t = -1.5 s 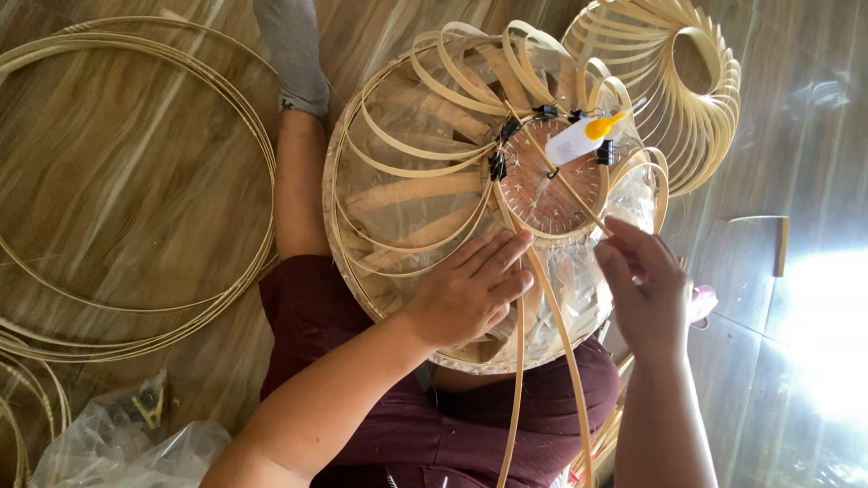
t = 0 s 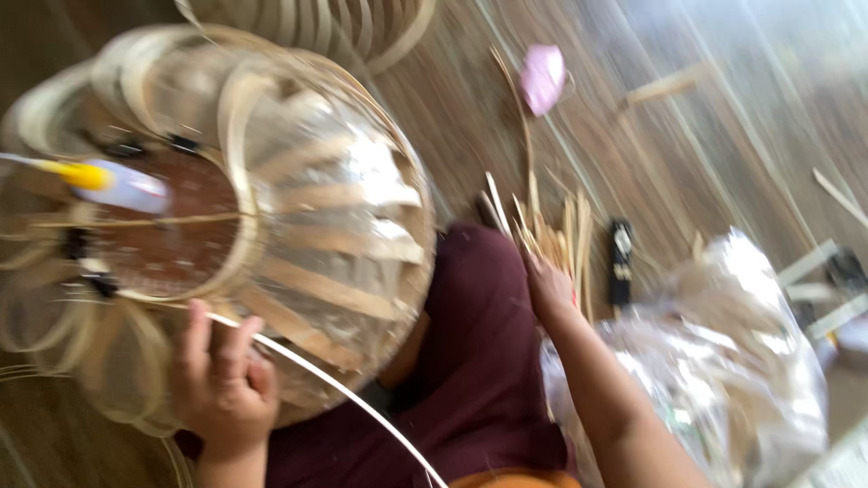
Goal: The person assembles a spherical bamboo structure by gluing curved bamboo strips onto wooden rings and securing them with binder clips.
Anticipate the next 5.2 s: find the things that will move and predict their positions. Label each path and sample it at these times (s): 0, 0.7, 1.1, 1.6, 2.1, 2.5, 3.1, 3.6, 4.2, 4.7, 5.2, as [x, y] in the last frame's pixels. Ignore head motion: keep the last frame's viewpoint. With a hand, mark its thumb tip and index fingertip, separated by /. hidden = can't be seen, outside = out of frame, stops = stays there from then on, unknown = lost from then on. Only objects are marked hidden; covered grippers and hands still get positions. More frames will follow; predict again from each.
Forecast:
long bamboo strip: [339, 386] [324, 386] [320, 390] [328, 396] [345, 394] [354, 403] [350, 405] [334, 398] [338, 406] [341, 397] [336, 404]
long bamboo strip: hidden hidden hidden [533, 214] [522, 246] [335, 278] [408, 357] [272, 317] [327, 368] [337, 320] [314, 337]
pale bamboo strip: [499, 210] [474, 194] stops
left hand: [246, 347]/[249, 315] [260, 360]/[255, 335] [263, 368]/[258, 342] [265, 371]/[259, 345] [267, 365]/[268, 336] [273, 363]/[264, 340] [279, 367]/[264, 336] [287, 373]/[264, 334] [295, 371]/[261, 350] [293, 365]/[267, 345] [292, 366]/[263, 341]
right hand: [515, 283]/[527, 260] [538, 233]/[548, 220] [527, 249]/[537, 247] [534, 161]/[534, 145] [502, 182]/[493, 158] [361, 289]/[346, 276] [272, 326]/[249, 312] [290, 322]/[273, 308] [346, 375]/[331, 362] [351, 331]/[325, 323] [342, 346]/[329, 336]

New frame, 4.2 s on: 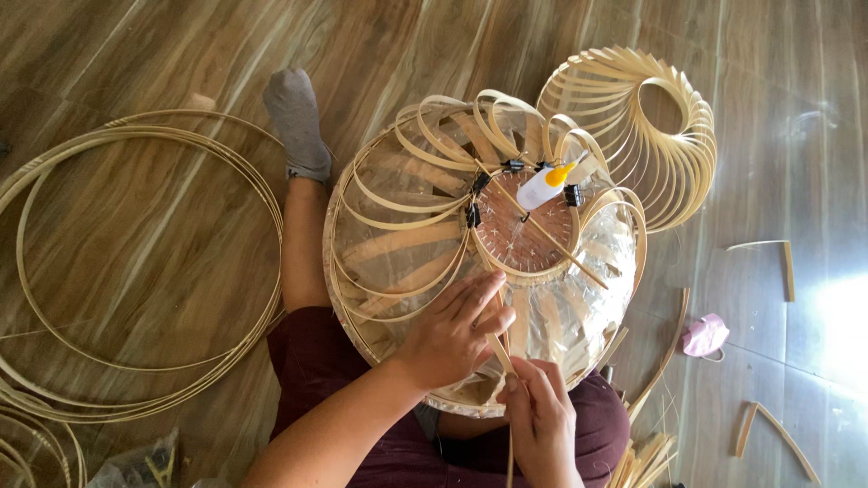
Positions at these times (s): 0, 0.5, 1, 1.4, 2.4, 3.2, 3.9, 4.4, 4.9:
long bamboo strip: [505, 361] [548, 341] [506, 333] [507, 334] [518, 290] [523, 296] [517, 292] [537, 321] [544, 330]
right hand: [515, 378]/[510, 360] [547, 357]/[538, 334] [520, 357]/[513, 342] [514, 361]/[515, 340] [531, 312]/[526, 290] [525, 316]/[525, 294] [521, 312]/[523, 290] [560, 279]/[570, 254] [529, 207]/[570, 178]

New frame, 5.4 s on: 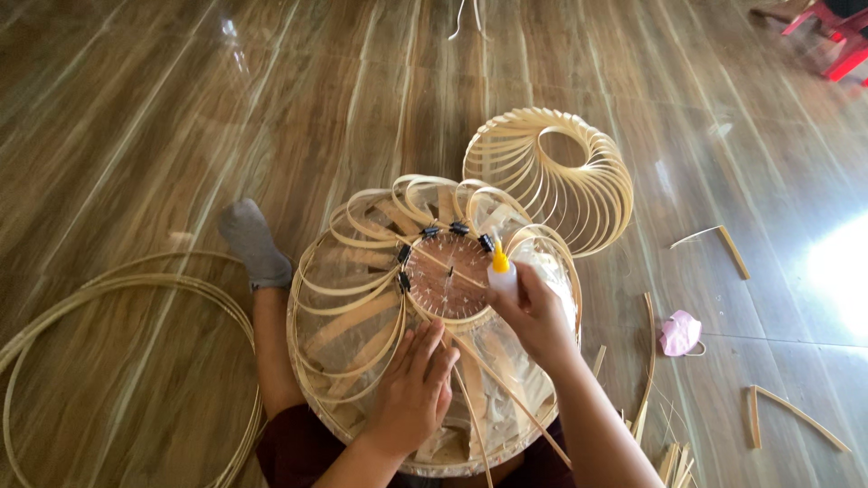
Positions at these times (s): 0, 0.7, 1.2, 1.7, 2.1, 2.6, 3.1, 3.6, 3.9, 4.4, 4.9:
glue bottle with yellow cap: [502, 277] [469, 333] [458, 334] [465, 336] [469, 337] [499, 310] [457, 235] [438, 221] stops
long bamboo strip: [475, 420] [487, 430] [485, 425] [481, 424] [482, 424] [482, 423] [475, 413] [480, 423] [477, 437] [454, 419] [445, 427]
long bamboo strip: [522, 407] [447, 351] [444, 350] [440, 349] [443, 351] [482, 392] [477, 351] [565, 400] [597, 401] [572, 378] [555, 377]
left hand: [446, 376]/[452, 346] [452, 373]/[453, 345] [457, 378]/[454, 346] [454, 379]/[452, 343] [454, 376]/[452, 343] [450, 377]/[451, 345] [444, 368]/[451, 340] [438, 360]/[446, 331] [430, 357]/[444, 336] [419, 342]/[431, 320] [408, 340]/[419, 319]
right hand: [490, 292]/[505, 266] [459, 342]/[476, 310] [448, 341]/[464, 313] [454, 340]/[469, 312] [462, 341]/[475, 315] [490, 317]/[505, 291] [449, 252]/[468, 221] [538, 272]/[551, 242] [590, 397]/[584, 383] [580, 393]/[572, 377] [570, 448]/[571, 443]

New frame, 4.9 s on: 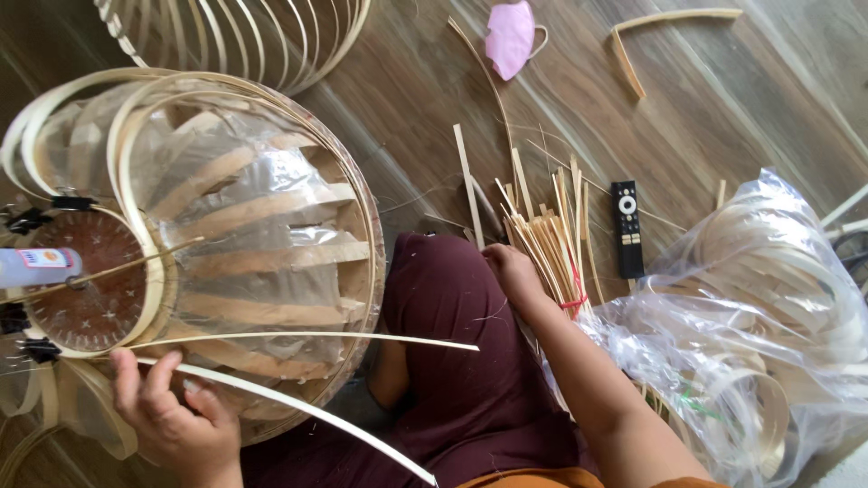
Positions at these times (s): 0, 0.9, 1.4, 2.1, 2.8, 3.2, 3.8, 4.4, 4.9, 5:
dome mold with bamboo frame: [163, 258] [163, 258] [163, 258] [163, 258] [163, 258] [202, 274] [172, 265] stops
long bamboo strip: [305, 407] [330, 368] [364, 331] [374, 310] [359, 329] [316, 348] [332, 337] [214, 298] [253, 266] [253, 257]
long bamboo strip: [305, 335] [349, 343] [200, 324] [256, 326] [311, 328] [295, 299] stops
black binder clip: hidden [494, 172] hidden hidden [79, 322] stops
left hand: [184, 382]/[170, 356] [197, 380]/[166, 363] [212, 367]/[183, 353] [235, 361]/[182, 334] [230, 356]/[199, 357] [210, 367]/[202, 367] [226, 350]/[217, 342] [226, 447]/[228, 432] [198, 416]/[219, 388] [202, 415]/[220, 388]
right hand: [486, 258]/[487, 250] [508, 177]/[503, 167] [98, 344]/[80, 343] [72, 356]/[60, 358] [333, 244]/[325, 202] [402, 270]/[391, 234] [388, 442]/[384, 426] [256, 460]/[238, 461] [228, 430]/[214, 427] [224, 430]/[211, 428]

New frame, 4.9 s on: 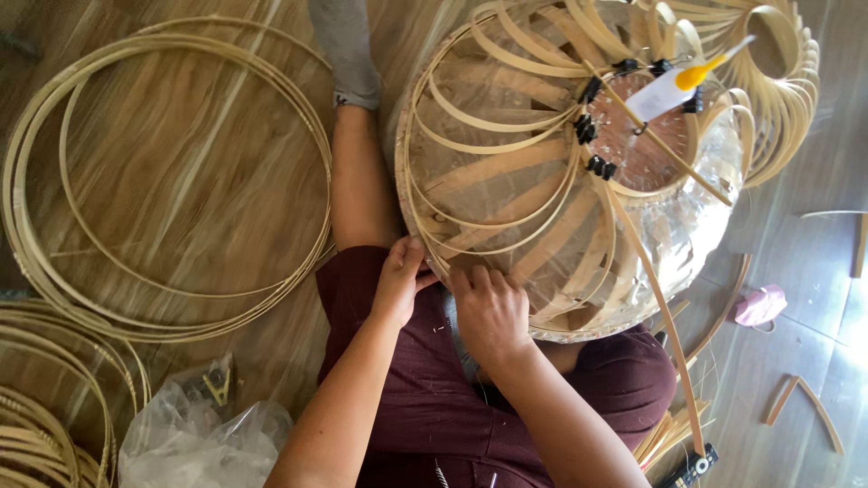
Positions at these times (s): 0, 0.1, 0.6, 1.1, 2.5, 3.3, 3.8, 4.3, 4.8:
long bamboo strip: [549, 220] [556, 217] [553, 213] [585, 260] [590, 296] [599, 289] [612, 269] stops
long bamboo strip: [662, 305] [662, 305] [662, 305] [620, 298] hidden [693, 325] stops
knife with wooden handle: [731, 413] [731, 413] [731, 413] [731, 413] [731, 413] [724, 397] [723, 401] outside outside
left hand: [415, 240]/[427, 238] [413, 241]/[427, 239] [420, 245]/[434, 243] [443, 268]/[429, 242] [408, 251]/[425, 248] [422, 253]/[421, 240] [418, 285]/[414, 271] [425, 291]/[423, 277] [426, 284]/[423, 267]
right hand: [465, 290]/[461, 277] [464, 287]/[460, 275] [456, 293]/[452, 269] [595, 430]/[595, 382] [645, 391]/[667, 385] [650, 362]/[656, 355] [652, 374]/[650, 379] outside outside

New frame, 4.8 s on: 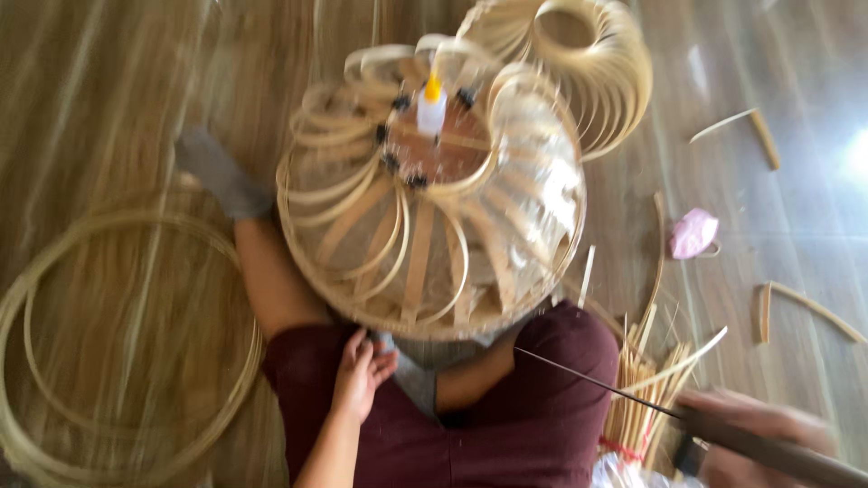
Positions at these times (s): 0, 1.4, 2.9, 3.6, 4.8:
long bamboo strip: [556, 278] [556, 278] [488, 255] [492, 252] [469, 263]
knife with wooden handle: [685, 418] [431, 341] [315, 300] [354, 306] [634, 331]
left hand: [368, 342]/[366, 329] [347, 338]/[334, 292] [346, 271]/[347, 254] [386, 290]/[389, 290] [383, 382]/[373, 350]
right hand: [669, 429]/[689, 412] [396, 346]/[407, 314] [404, 343]/[399, 331] [400, 344]/[397, 331] [619, 357]/[632, 358]

